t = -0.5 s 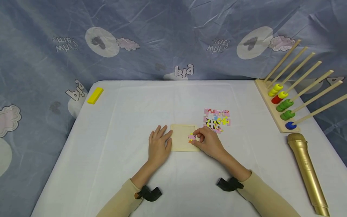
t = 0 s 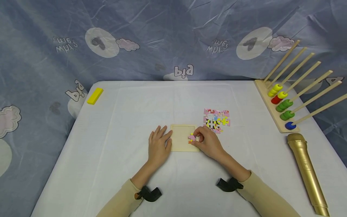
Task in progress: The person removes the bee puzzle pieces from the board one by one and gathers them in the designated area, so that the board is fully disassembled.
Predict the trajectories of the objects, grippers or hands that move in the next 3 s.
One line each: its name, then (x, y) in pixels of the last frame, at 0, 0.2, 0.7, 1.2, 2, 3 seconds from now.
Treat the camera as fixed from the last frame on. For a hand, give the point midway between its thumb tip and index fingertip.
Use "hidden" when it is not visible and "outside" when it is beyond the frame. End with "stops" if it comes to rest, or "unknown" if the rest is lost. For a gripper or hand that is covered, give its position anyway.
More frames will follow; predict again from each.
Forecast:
pink and orange puzzle piece: (192, 139) (192, 139) (198, 133) (228, 126) (226, 130) (225, 130)
right hand: (197, 140) (197, 139) (204, 132) (233, 124) (233, 128) (233, 130)

